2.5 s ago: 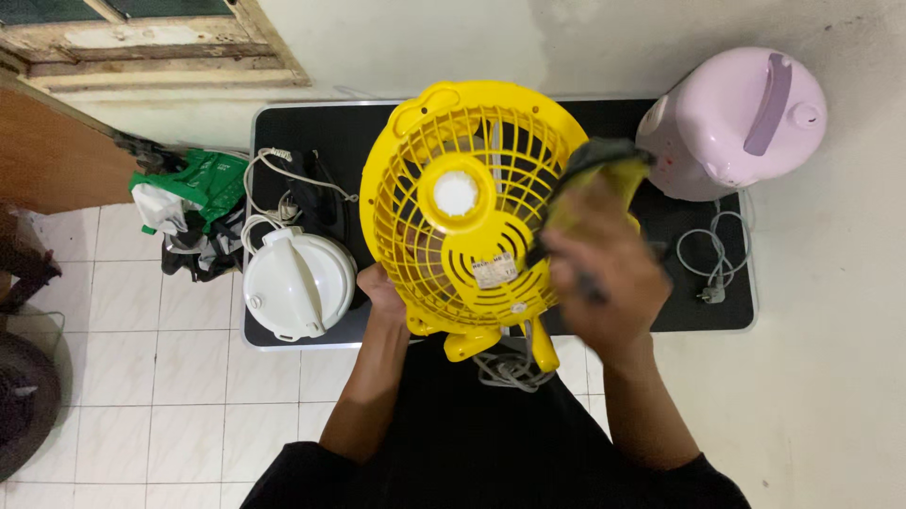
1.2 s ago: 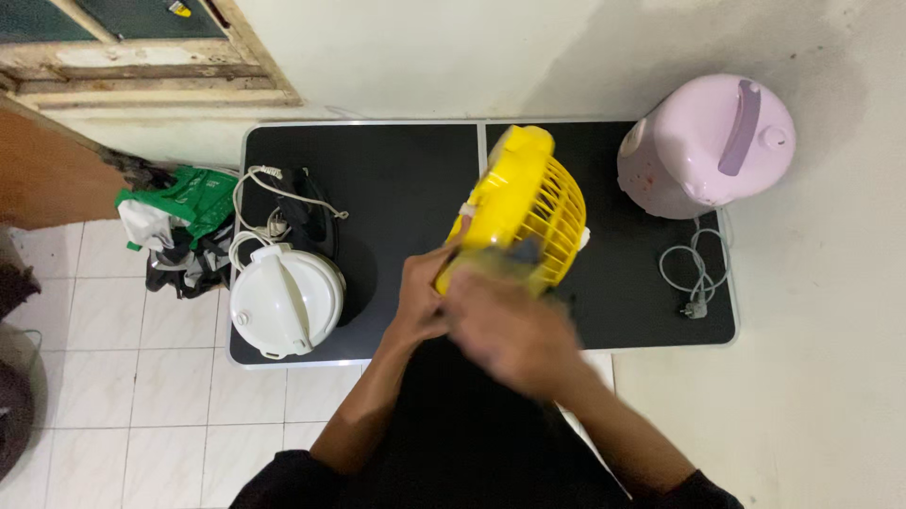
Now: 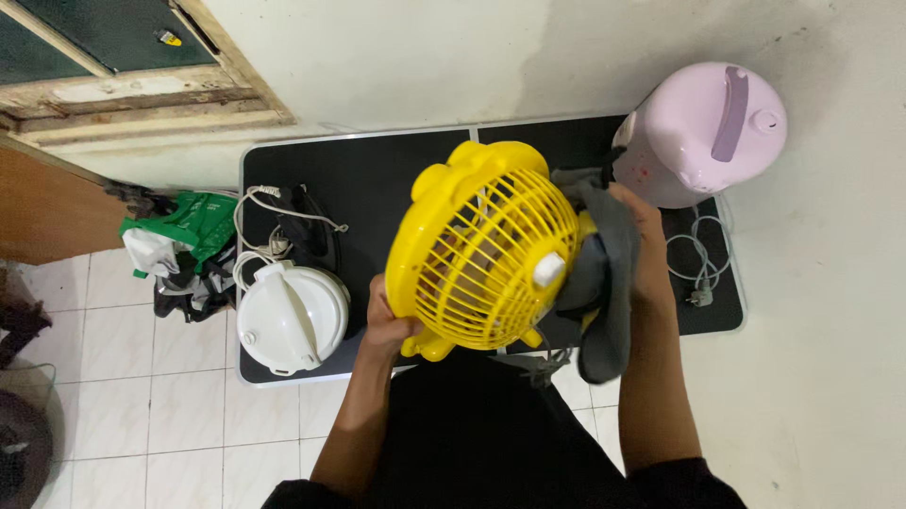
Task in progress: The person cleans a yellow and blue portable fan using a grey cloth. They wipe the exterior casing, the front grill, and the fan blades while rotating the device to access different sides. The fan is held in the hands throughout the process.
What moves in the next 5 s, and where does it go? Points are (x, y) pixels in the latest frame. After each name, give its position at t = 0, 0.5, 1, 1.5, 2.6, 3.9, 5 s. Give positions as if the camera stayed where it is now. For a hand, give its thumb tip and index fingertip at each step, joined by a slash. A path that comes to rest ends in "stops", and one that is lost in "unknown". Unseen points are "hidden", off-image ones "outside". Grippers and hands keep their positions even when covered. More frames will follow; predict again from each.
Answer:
yellow and blue portable fan: (481, 252) (448, 196) (447, 186) (413, 182) (426, 176) (478, 195) (499, 210)
grey and yellow cloth: (600, 269) (574, 295) (480, 309) (530, 293) (476, 280) (585, 237) hidden
left hand: (416, 328)/(426, 291) (406, 265)/(423, 223) (411, 254)/(423, 239) (367, 261)/(375, 215) (383, 271)/(385, 227) (426, 301)/(432, 265) (474, 306)/(476, 259)
right hand: (604, 212)/(585, 203) (645, 262)/(623, 273) (480, 355)/(481, 328) (582, 275)/(560, 284) (449, 328)/(437, 302) (569, 271)/(580, 244) (563, 272)/(555, 231)

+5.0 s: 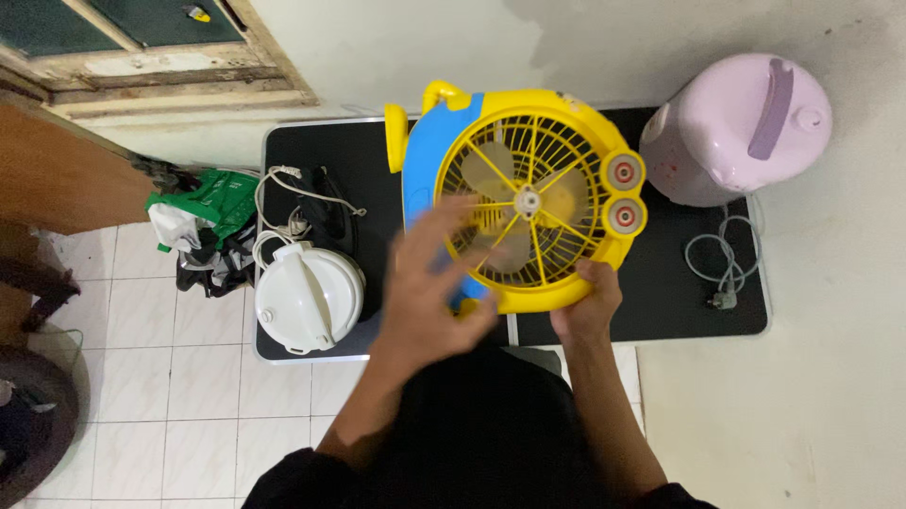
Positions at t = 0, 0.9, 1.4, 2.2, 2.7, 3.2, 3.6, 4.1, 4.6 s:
yellow and blue portable fan: (521, 202) (519, 239) (534, 251) (531, 256) (518, 279) (529, 264) (494, 253) (478, 249) (479, 261)
grey and yellow cloth: hidden (734, 257) (510, 228) (526, 250) (520, 269) (555, 246) (612, 227) (568, 215) (531, 224)
left hand: (490, 297)/(495, 249) (457, 269)/(449, 248) (472, 285)/(465, 273) (474, 283)/(461, 249) (469, 301)/(460, 283) (477, 292)/(465, 285) (460, 287)/(445, 274) (439, 282)/(428, 267) (438, 285)/(431, 271)
right hand: (583, 269)/(577, 227) (771, 323)/(791, 260) (524, 272)/(529, 235) (517, 268)/(523, 269) (515, 272)/(522, 275) (558, 245)/(569, 251) (668, 219)/(665, 209) (605, 219)/(605, 212) (507, 250)/(517, 227)

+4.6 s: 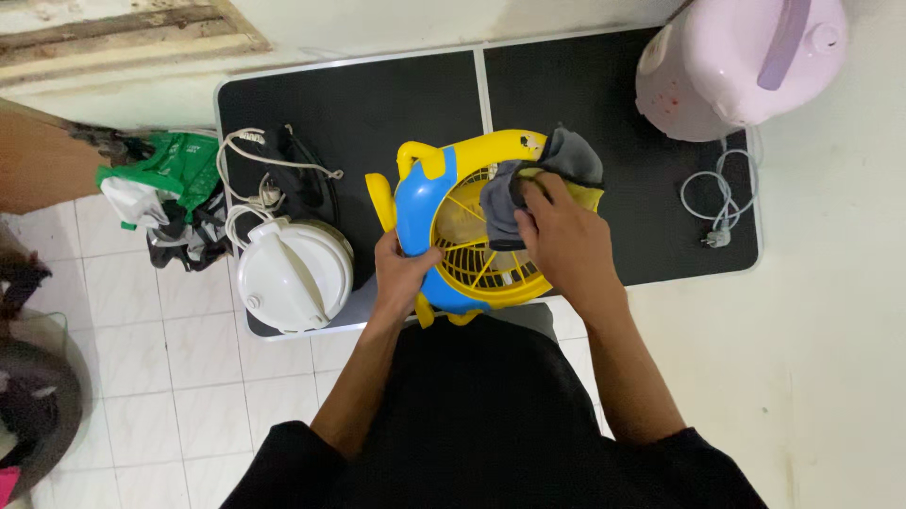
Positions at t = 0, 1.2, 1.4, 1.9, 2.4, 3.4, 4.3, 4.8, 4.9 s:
yellow and blue portable fan: (481, 222) (510, 222) (517, 210) (520, 193) (513, 202) (497, 177) (485, 193) (490, 197) (486, 201)
grey and yellow cloth: (541, 184) (501, 226) (521, 200) (495, 196) (494, 201) (542, 221) (535, 204) (552, 225) (602, 214)
left hand: (439, 252)/(430, 237) (459, 250)/(445, 227) (460, 242)/(445, 226) (452, 216)/(444, 206) (462, 230)/(444, 206) (443, 219)/(426, 202) (435, 235)/(420, 217) (438, 239)/(423, 222) (443, 241)/(428, 225)
right hand: (516, 215)/(525, 188) (492, 226)/(501, 216) (524, 201)/(537, 204) (492, 245)/(499, 240) (467, 251)/(473, 220) (534, 282)/(544, 262) (566, 226)/(587, 218) (621, 204)/(605, 197) (680, 214)/(658, 189)

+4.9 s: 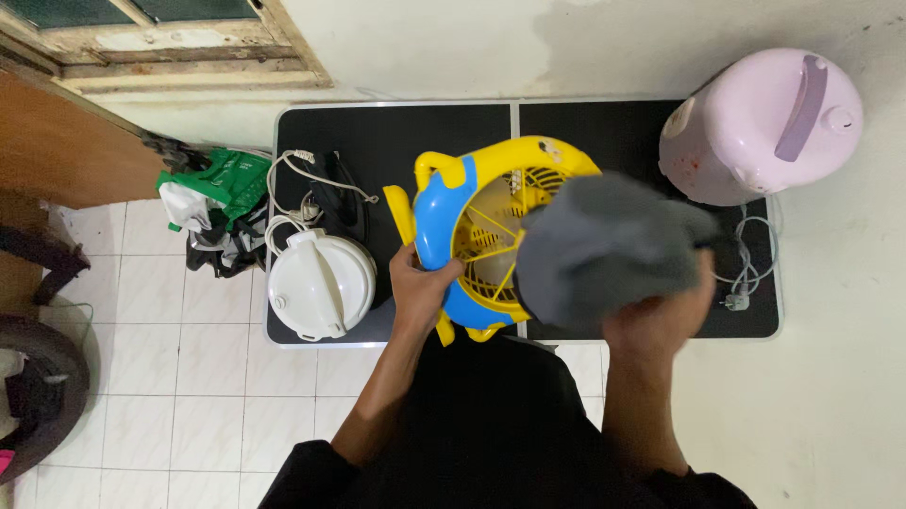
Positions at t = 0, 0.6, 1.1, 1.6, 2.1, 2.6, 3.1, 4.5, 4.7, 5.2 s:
yellow and blue portable fan: (503, 230) (530, 243) (509, 221) (527, 238) (492, 211) (510, 201) (545, 214) (531, 253) (530, 246) (543, 255)
grey and yellow cloth: (609, 247) (494, 209) (760, 247) (475, 265) (665, 277) (586, 261) (643, 254) (528, 249) (562, 241) (504, 245)
left hand: (458, 262)/(447, 246) (475, 270)/(463, 252) (457, 248)/(444, 233) (461, 251)/(454, 236) (436, 244)/(425, 226) (453, 247)/(437, 231) (394, 230)/(381, 180) (485, 285)/(475, 223) (487, 284)/(474, 221) (502, 291)/(482, 222)
right hand: (681, 253)/(661, 229) (512, 231)/(512, 228) (683, 262)/(748, 244) (492, 268)/(493, 252) (712, 254)/(693, 237) (567, 243)/(603, 224) (623, 241)/(655, 217) (520, 252)/(527, 236) (555, 264)/(574, 229) (506, 255)/(512, 240)

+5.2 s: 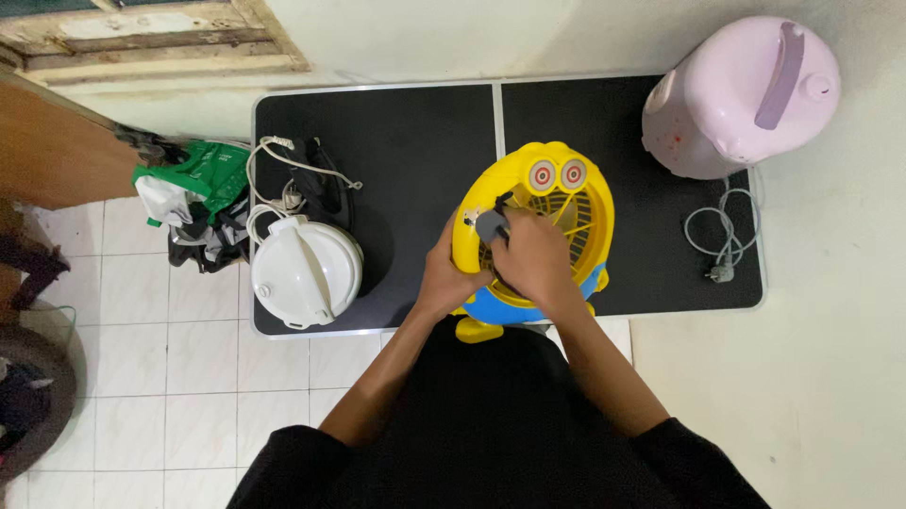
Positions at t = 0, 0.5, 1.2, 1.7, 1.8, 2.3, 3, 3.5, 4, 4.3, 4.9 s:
yellow and blue portable fan: (534, 236) (504, 229) (509, 233) (519, 237) (513, 239) (520, 227) (503, 220) (527, 238) (532, 233) (524, 235) (518, 212)
grey and yellow cloth: (494, 226) (615, 215) (586, 225) (517, 222) (514, 226) (519, 212) (581, 243) (497, 228) (497, 227) (496, 248) (520, 257)
left hand: (493, 273)/(471, 205) (464, 269)/(442, 209) (469, 276)/(447, 213) (480, 277)/(454, 210) (475, 277)/(447, 212) (480, 268)/(452, 203) (462, 266)/(437, 206) (492, 273)/(460, 210) (492, 267)/(462, 206) (479, 277)/(457, 207) (469, 263)/(446, 205)
right hand: (496, 237)/(502, 222) (614, 224)/(636, 200) (577, 224)/(599, 207) (520, 224)/(539, 208) (513, 221)/(534, 197) (524, 220)/(547, 196) (584, 243)/(596, 231) (484, 244)/(493, 223) (483, 246)/(494, 230) (496, 241)/(498, 245) (510, 300)/(510, 260)

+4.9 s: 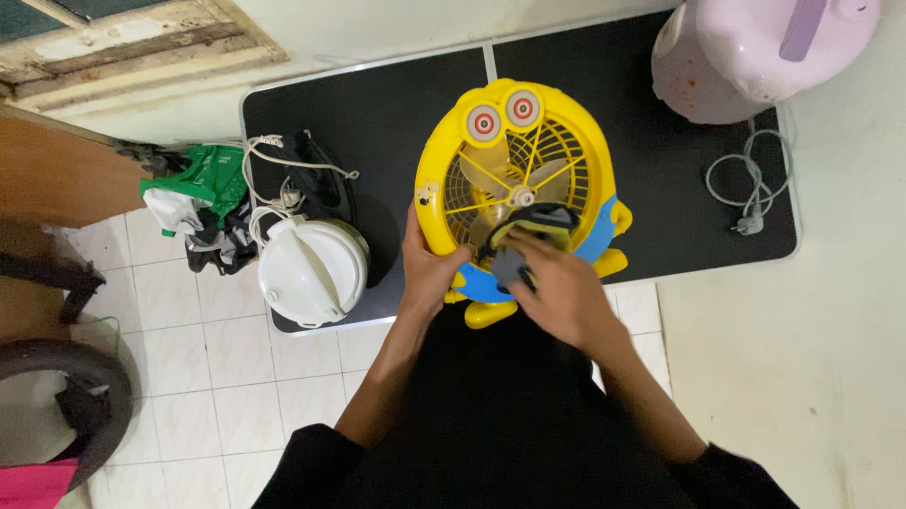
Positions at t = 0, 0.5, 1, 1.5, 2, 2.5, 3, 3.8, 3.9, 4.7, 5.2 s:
grey and yellow cloth: (521, 240) (509, 253) (496, 263) (496, 265) (610, 240) (499, 246) (500, 249) (505, 251) (506, 253) (478, 259) (483, 254)
left hand: (469, 250)/(439, 192) (473, 250)/(440, 188) (470, 254)/(439, 192) (473, 254)/(444, 192) (459, 251)/(433, 197) (458, 240)/(424, 177) (463, 244)/(437, 187) (462, 247)/(435, 189) (465, 249)/(440, 192) (472, 244)/(446, 186) (476, 248)/(446, 186)
right hand: (514, 287)/(511, 244) (496, 285)/(502, 247) (499, 291)/(512, 280) (490, 286)/(514, 281) (617, 261)/(599, 225) (494, 270)/(504, 250) (494, 275)/(511, 257) (501, 281)/(502, 234) (508, 285)/(505, 238) (478, 274)/(486, 244) (486, 265)/(491, 246)

